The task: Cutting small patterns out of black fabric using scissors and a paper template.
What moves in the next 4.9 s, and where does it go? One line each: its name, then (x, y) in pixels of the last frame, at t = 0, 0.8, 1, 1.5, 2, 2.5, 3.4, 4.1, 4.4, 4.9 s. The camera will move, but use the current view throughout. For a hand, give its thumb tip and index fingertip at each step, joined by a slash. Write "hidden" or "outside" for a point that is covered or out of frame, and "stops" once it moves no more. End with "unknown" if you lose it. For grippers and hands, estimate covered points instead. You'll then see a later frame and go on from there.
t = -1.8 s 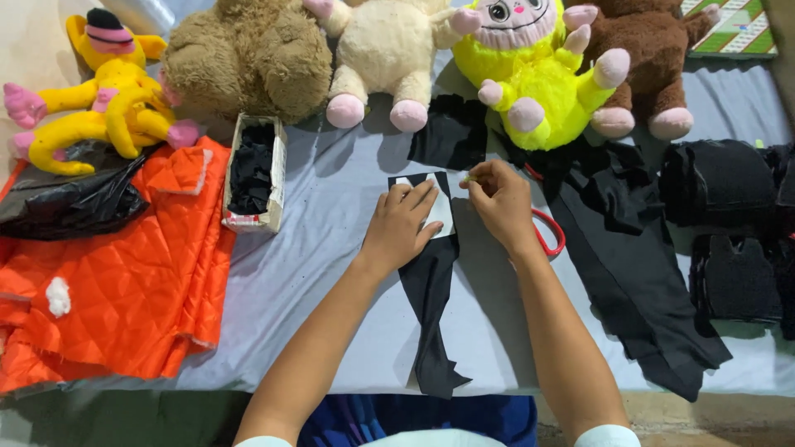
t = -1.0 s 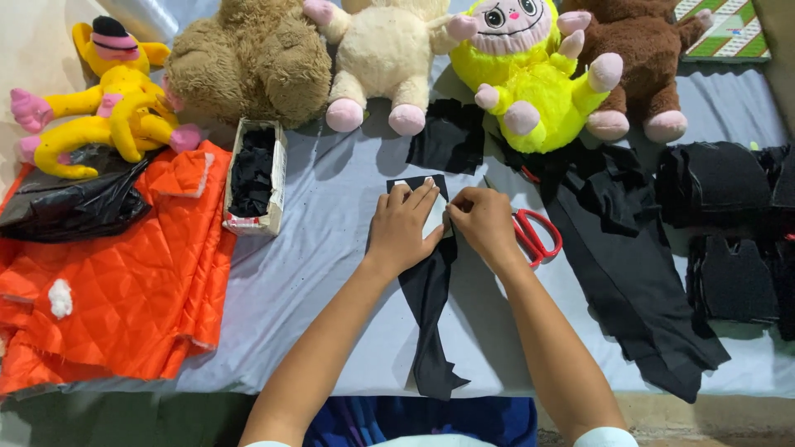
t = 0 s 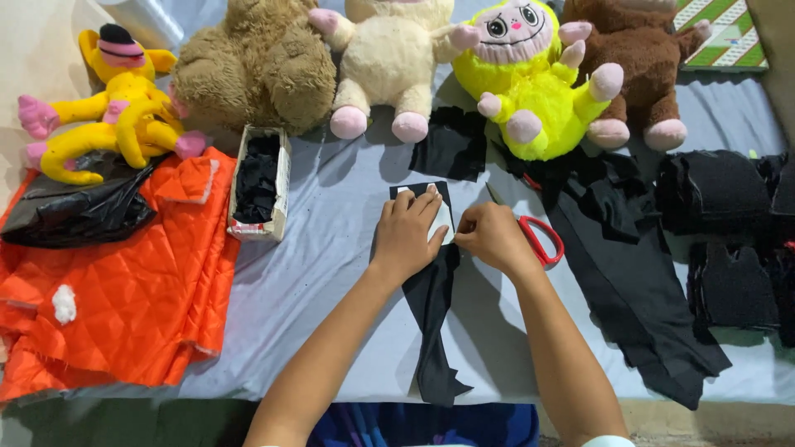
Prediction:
small yellow-green chalk: (456, 238) (466, 228) (452, 208) (450, 199) (448, 205) (438, 186) (447, 199) (430, 180) (426, 187) (418, 190)
left hand: (447, 228)/(440, 200) (445, 227)/(437, 198) (444, 227)/(437, 198) (444, 229)/(437, 198) (443, 228)/(436, 199) (431, 239)/(433, 200) (439, 229)/(438, 203) (434, 239)/(429, 245) (435, 240)/(429, 252) (430, 242)/(419, 232)
right hand: (456, 236)/(459, 236) (467, 222)/(462, 216) (459, 208)/(453, 200) (453, 202)/(449, 196) (458, 206)/(449, 198) (445, 185)/(438, 183) (458, 201)/(450, 199) (436, 175)/(432, 178) (435, 181)/(427, 186) (433, 182)/(423, 193)

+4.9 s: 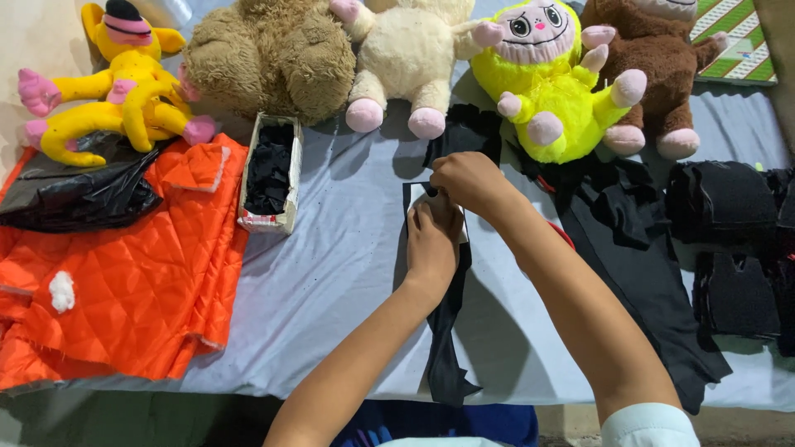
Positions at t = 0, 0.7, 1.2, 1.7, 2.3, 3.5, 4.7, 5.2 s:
small yellow-green chalk: (434, 187) (430, 195) (433, 193) (429, 194) (421, 180) (408, 183) (409, 185) (479, 196)
left hand: (445, 240)/(434, 230) (437, 252)/(431, 229) (440, 252)/(435, 236) (451, 249)/(446, 214) (436, 240)/(446, 204) (439, 247)/(432, 218) (428, 264)/(433, 262) (454, 225)/(453, 201)
right hand: (449, 180)/(438, 190) (437, 193)/(427, 190) (439, 192)/(432, 189) (437, 193)/(434, 191) (426, 179)/(424, 178) (411, 181)/(409, 180) (412, 184)/(411, 183) (480, 195)/(481, 190)

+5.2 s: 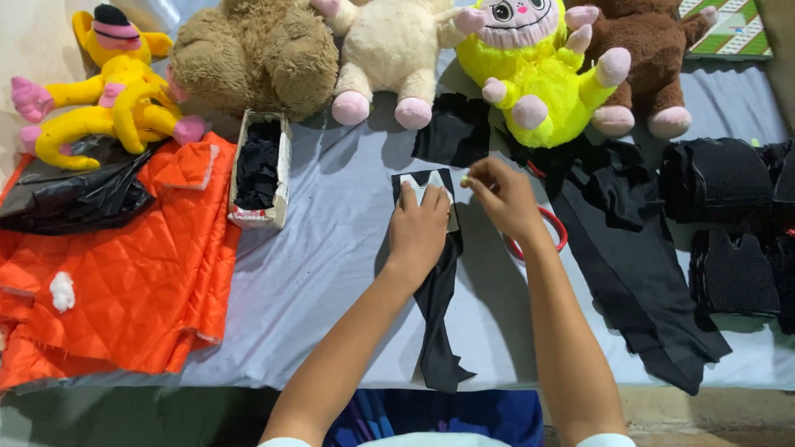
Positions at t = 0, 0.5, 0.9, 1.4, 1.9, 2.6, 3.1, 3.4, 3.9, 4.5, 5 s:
small yellow-green chalk: (466, 183) (468, 197) (454, 228) (472, 224) (451, 229) (427, 235) (400, 237) (404, 238) (452, 230) (452, 221) (452, 230)
left hand: (444, 213)/(442, 189) (430, 205)/(437, 199) (419, 218)/(436, 200) (417, 219)/(437, 197) (415, 225)/(439, 196) (418, 227)/(437, 198) (402, 218)/(437, 197) (406, 219)/(436, 197) (418, 229)/(435, 197) (419, 228)/(437, 196) (433, 220)/(436, 214)
right hand: (467, 182)/(467, 177) (472, 198)/(464, 189) (462, 232)/(453, 226) (481, 226)/(474, 227) (459, 233)/(454, 230) (431, 235)/(431, 235) (409, 240)/(408, 246) (411, 241)/(408, 243) (457, 233)/(454, 235) (462, 228)/(449, 223) (468, 238)/(457, 232)

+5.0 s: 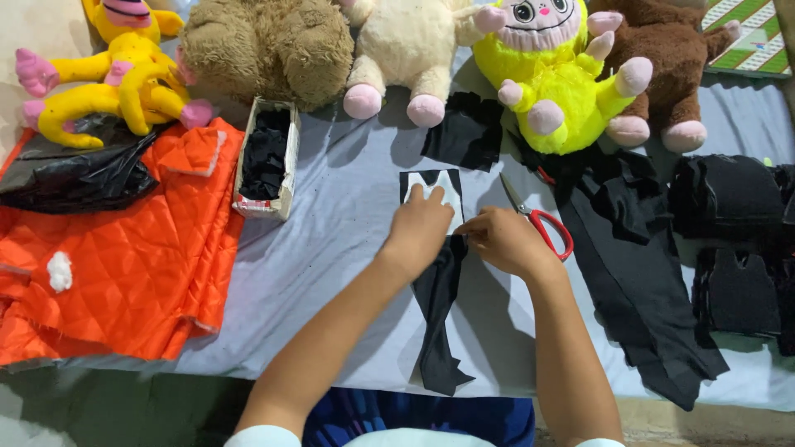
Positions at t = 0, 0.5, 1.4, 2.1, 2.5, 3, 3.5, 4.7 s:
small yellow-green chalk: (457, 232) (478, 197) hidden hidden hidden hidden hidden hidden
left hand: (438, 220)/(442, 214) (433, 227)/(445, 214) (438, 255)/(437, 241) (422, 250)/(438, 218) (436, 252)/(447, 206) (441, 250)/(446, 221) (444, 247)/(451, 218) (448, 245)/(457, 216)
right hand: (473, 240)/(462, 234) (483, 203)/(475, 194) (416, 184)/(410, 194) (415, 184)/(402, 180) (419, 164)/(415, 166) (419, 193)/(409, 195) (414, 199)/(408, 206) (418, 222)/(413, 236)

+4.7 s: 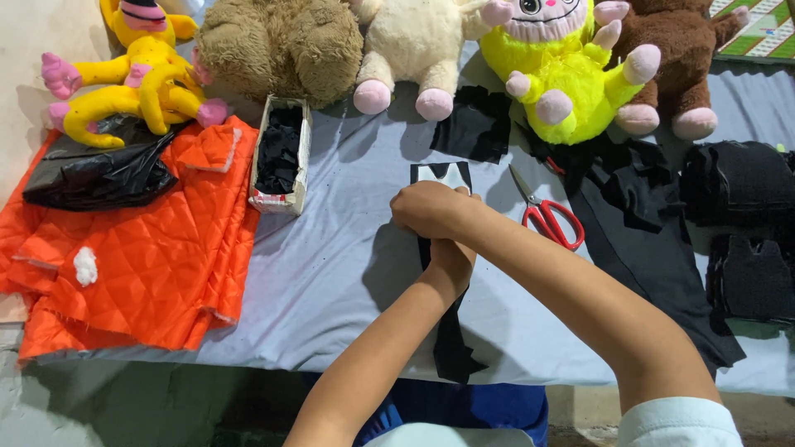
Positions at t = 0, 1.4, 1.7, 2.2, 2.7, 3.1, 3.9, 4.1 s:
black fabric strip: (452, 313) (452, 313) (452, 313) (452, 313) (447, 263) (454, 258) (473, 206) (485, 181)
small yellow-green chalk: hidden (455, 185) (376, 155) (374, 163) (371, 170) stops
red-handled scissors: (540, 210) (540, 210) (540, 210) (540, 210) (536, 209) (540, 210) (539, 239) (539, 239)
left hand: (459, 237)/(467, 208) (452, 185)/(456, 180) (378, 157)/(380, 152) (396, 165)/(399, 152) (445, 196)/(442, 167) (446, 183)/(451, 189) (399, 161)/(400, 137) (415, 166)/(425, 154)
right hand: (429, 215)/(425, 229) (464, 190)/(457, 182) (512, 174)/(503, 168) (517, 172)/(514, 166) (543, 195)/(556, 194) (530, 192)/(544, 187) (496, 203)/(489, 193) (529, 161)/(529, 144)

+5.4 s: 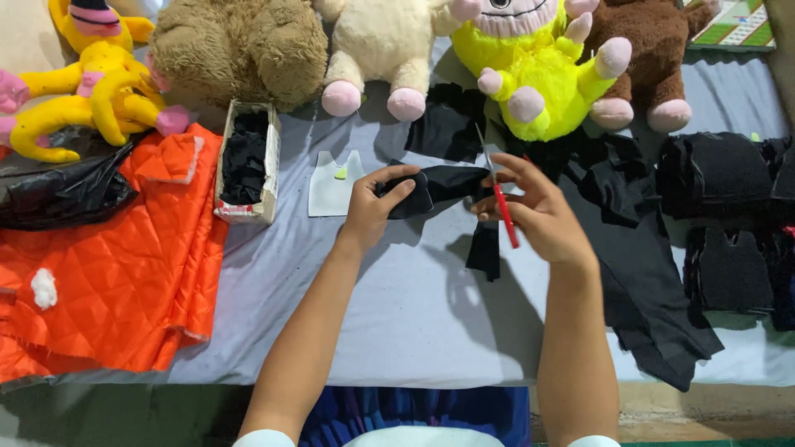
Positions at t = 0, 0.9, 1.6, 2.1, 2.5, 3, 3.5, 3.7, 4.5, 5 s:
black fabric strip: (455, 184) (419, 181) (429, 184) (432, 186) (433, 187) (432, 185) (432, 185) (432, 186) (432, 186) (421, 178)
red-handled scissors: (499, 196) (416, 220) (421, 215) (422, 216) (422, 215) (418, 215) (418, 216) (417, 215) (417, 215) (435, 232)
left hand: (412, 182)/(414, 165) (383, 166)/(363, 122) (397, 178)/(370, 121) (400, 181)/(376, 126) (399, 182)/(375, 127) (398, 182)/(374, 126) (396, 182)/(372, 126) (396, 182)/(372, 126) (396, 181)/(370, 124) (385, 175)/(360, 123)
right hand: (499, 209)/(495, 156) (421, 219)/(391, 205) (419, 225)/(394, 205) (419, 224)/(396, 206) (417, 224)/(396, 211) (411, 227)/(391, 212) (409, 230)/(394, 211) (408, 231)/(393, 212) (405, 234)/(392, 214) (429, 239)/(402, 225)

